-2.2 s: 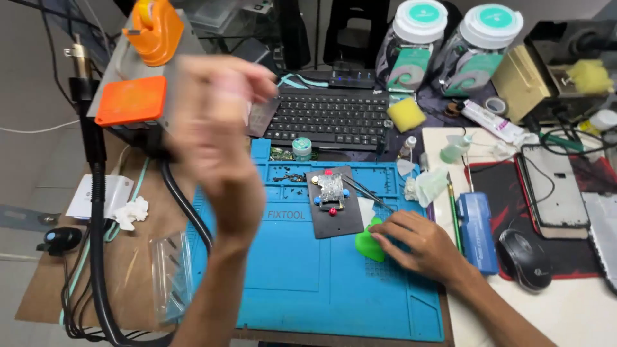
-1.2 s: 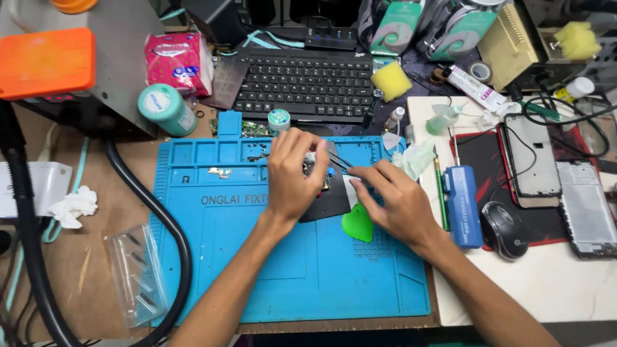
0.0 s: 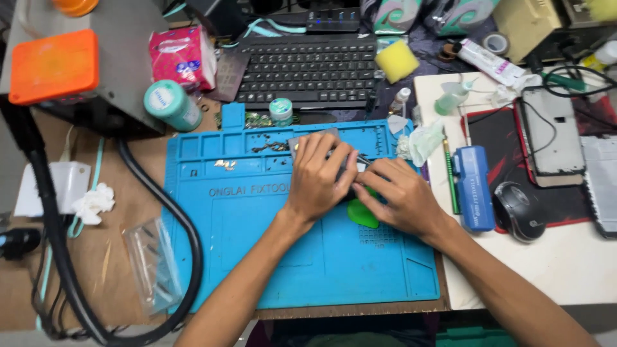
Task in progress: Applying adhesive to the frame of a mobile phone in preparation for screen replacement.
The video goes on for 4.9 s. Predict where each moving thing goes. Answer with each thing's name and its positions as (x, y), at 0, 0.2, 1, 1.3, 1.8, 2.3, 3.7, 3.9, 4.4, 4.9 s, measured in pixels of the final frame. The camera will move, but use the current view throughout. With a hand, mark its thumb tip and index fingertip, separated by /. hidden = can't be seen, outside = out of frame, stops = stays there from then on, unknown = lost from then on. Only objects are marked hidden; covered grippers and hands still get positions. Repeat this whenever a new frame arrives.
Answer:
silver phone frame with black rim: (603, 185) (603, 185) (603, 185) (603, 185) (603, 185) (603, 185) outside outside (506, 177) (359, 233)
left hand: (355, 152)/(348, 158) (358, 152)/(353, 157) (364, 157)/(382, 155) (440, 165)/(463, 170) (492, 185)/(508, 189) (508, 196)/(524, 201) (523, 208)/(537, 213) (517, 208)/(534, 213) (374, 170)/(371, 160) (286, 156)/(286, 140)
right hand: (355, 185)/(355, 183) (356, 184)/(358, 184) (417, 163)/(427, 168) (574, 150)/(597, 138) (550, 166)/(612, 136) (541, 180)/(595, 152) (593, 210)/outside (609, 216)/outside (487, 218)/(548, 178) (375, 265)/(374, 224)

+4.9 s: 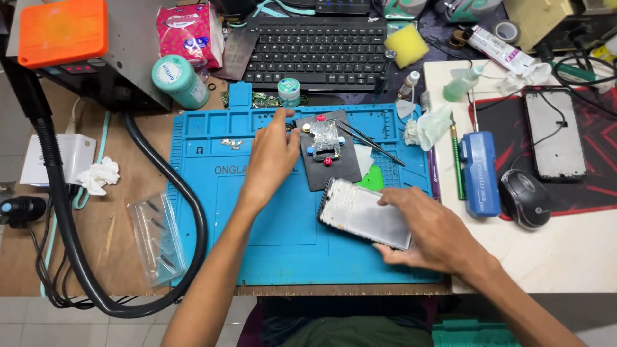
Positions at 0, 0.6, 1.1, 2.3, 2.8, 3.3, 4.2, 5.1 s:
silver phone frame with black rim: (366, 215) (354, 224) stops
black holder with circuit board and colored knobs: (328, 149) (328, 149) (328, 147) (272, 127) (261, 143) (173, 88) (80, 43) (60, 32)
left hand: (297, 133)/(297, 118) (298, 137)/(298, 114) (300, 148)/(299, 115) (241, 115)/(242, 97) (226, 144)/(221, 128) (124, 116)/(95, 102) (22, 72)/outside (297, 89)/(309, 64)
right hand: (382, 245)/(383, 204) (367, 246)/(352, 213) (357, 248)/(343, 205) (373, 130)/(370, 123) (248, 182)/(265, 129) (147, 131)/(110, 29) (37, 70)/outside (345, 269)/(325, 207)

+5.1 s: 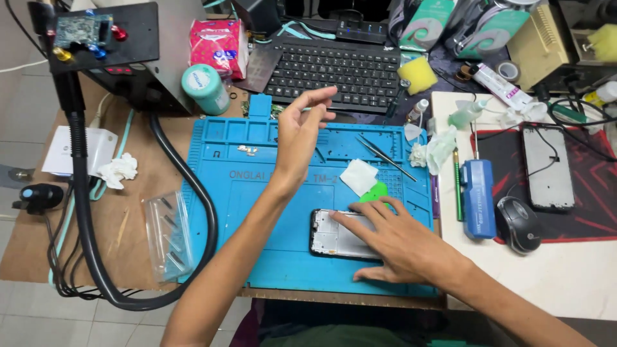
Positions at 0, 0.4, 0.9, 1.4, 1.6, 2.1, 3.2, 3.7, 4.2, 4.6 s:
silver phone frame with black rim: (357, 236) (354, 234) (325, 163) (360, 153) (369, 148) (363, 157) (360, 164) (359, 164) (357, 160) (345, 164)
left hand: (321, 108)/(335, 87) (328, 110)/(344, 99) (286, 96)/(300, 88) (278, 97)/(292, 90) (307, 108)/(327, 104) (316, 118)/(335, 117) (315, 118)/(335, 116) (316, 118)/(339, 117) (315, 117)/(338, 118) (324, 125)/(329, 124)
right hand: (351, 279)/(336, 218) (358, 258)/(338, 211) (321, 188)/(321, 138) (363, 158)/(353, 128) (394, 130)/(352, 136) (389, 137)/(344, 142) (387, 145)/(340, 147) (386, 142)/(343, 148) (387, 139)/(342, 145) (369, 152)/(344, 149)

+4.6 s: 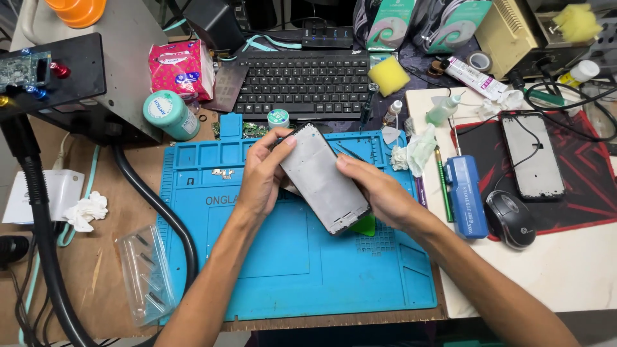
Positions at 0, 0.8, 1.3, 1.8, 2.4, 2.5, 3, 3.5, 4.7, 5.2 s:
silver phone frame with black rim: (322, 178) (339, 131) (346, 136) (320, 166) (338, 184) (341, 186) (337, 184) (333, 179) (337, 189) (340, 190)
purple and white adhesive tube: (475, 79) (475, 79) (475, 79) (475, 79) (472, 78) (469, 76) (469, 70) (509, 44) (391, 171) (390, 170)
left hand: (293, 141)/(299, 139) (293, 152)/(297, 128) (329, 189)/(336, 146) (330, 181)/(329, 159) (356, 193)/(365, 180) (358, 194)/(368, 182) (347, 191)/(363, 178) (335, 175)/(316, 121) (341, 171)/(343, 192) (342, 172)/(348, 187)

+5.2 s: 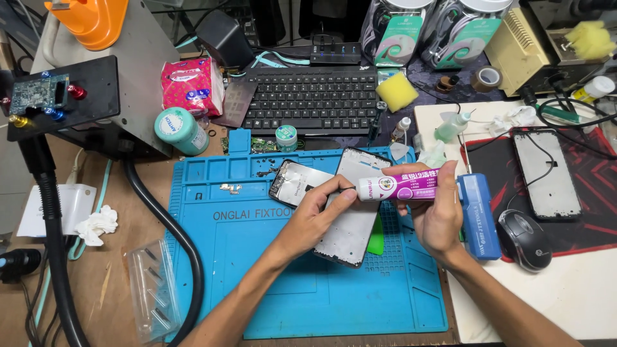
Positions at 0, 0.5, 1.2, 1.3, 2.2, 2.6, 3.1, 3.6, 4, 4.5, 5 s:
silver phone frame with black rim: (351, 208) (352, 207) (351, 209) (352, 211) (343, 206) (329, 192) (345, 184) (401, 140) (397, 143) (366, 172) (360, 187)
purple and white adhesive tube: (401, 186) (402, 188) (405, 194) (404, 196) (398, 198) (415, 191) (418, 175) (485, 157) (481, 157) (450, 167) (433, 167)
small black tube cap: (353, 191) (352, 190) (349, 192) (347, 193) (342, 192) (324, 180) (342, 191) hidden hidden hidden hidden
left hand: (353, 191)/(359, 205) (352, 188)/(358, 206) (349, 187)/(348, 210) (346, 184)/(345, 213) (342, 181)/(349, 203) (320, 164)/(326, 199) (339, 180)/(346, 201) (341, 185)/(340, 177) (333, 166)/(330, 160) (337, 147)/(345, 156) (330, 150)/(376, 153)
right hand: (450, 166)/(390, 168) (439, 169)/(390, 168) (402, 190)/(385, 177) (397, 194)/(384, 179) (395, 194)/(381, 179) (411, 188)/(398, 166) (379, 190)/(408, 156) (434, 158)/(482, 138) (430, 159)/(476, 139) (411, 175)/(447, 147) (398, 179)/(425, 149)

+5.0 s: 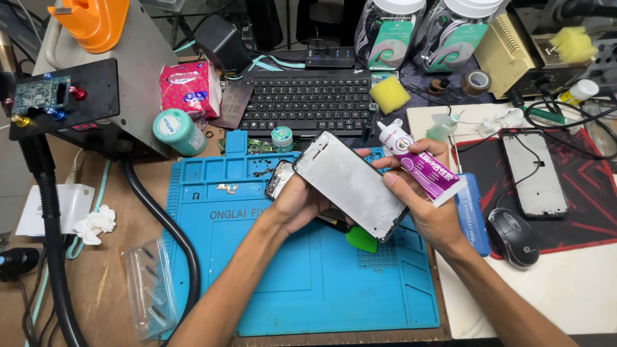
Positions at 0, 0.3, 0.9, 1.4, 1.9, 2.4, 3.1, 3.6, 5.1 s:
silver phone frame with black rim: (352, 185) (349, 186) (364, 185) (366, 196) (367, 197) (365, 191) (355, 174) (275, 124) (344, 170)
purple and white adhesive tube: (419, 164) (416, 168) (434, 172) (400, 191) (397, 197) (410, 185) (435, 196) (385, 150) (343, 226)
left hand: (322, 148)/(368, 152) (320, 150)/(371, 148) (315, 147)/(380, 153) (322, 159)/(385, 175) (320, 158)/(388, 170) (315, 156)/(381, 165) (298, 143)/(363, 141) (210, 126)/(267, 92) (287, 159)/(346, 138)
right hand: (388, 176)/(414, 147) (387, 177)/(408, 151) (464, 176)/(428, 153) (434, 195)/(383, 165) (409, 196)/(380, 173) (417, 209)/(408, 162) (427, 232)/(443, 200) (388, 181)/(381, 172) (362, 217)/(372, 148)

